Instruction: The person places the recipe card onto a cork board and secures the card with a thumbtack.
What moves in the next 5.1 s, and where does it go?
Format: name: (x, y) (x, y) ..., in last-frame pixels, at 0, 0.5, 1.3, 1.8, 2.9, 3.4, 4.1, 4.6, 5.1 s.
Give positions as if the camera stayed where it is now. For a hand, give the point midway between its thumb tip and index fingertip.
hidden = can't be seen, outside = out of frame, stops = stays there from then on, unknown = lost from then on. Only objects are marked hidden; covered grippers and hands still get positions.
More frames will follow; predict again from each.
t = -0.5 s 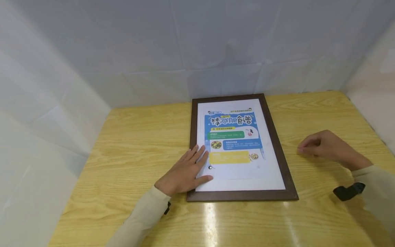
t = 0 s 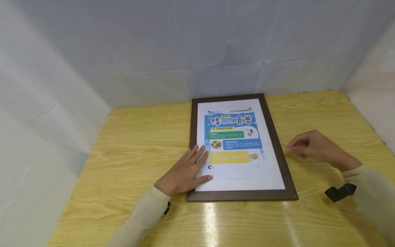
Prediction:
small metal thumbtack: (286, 150) (277, 152) (267, 154) (265, 154) (260, 161) (258, 163) stops
right hand: (280, 149) (270, 152) (261, 155) (259, 156) (253, 161) stops

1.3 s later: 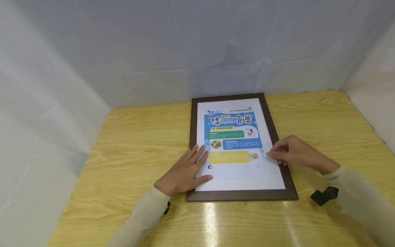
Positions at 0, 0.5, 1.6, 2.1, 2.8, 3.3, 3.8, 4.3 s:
small metal thumbtack: (267, 154) (265, 154) (260, 161) (259, 163) stops
right hand: (261, 155) (259, 156) (253, 161) stops

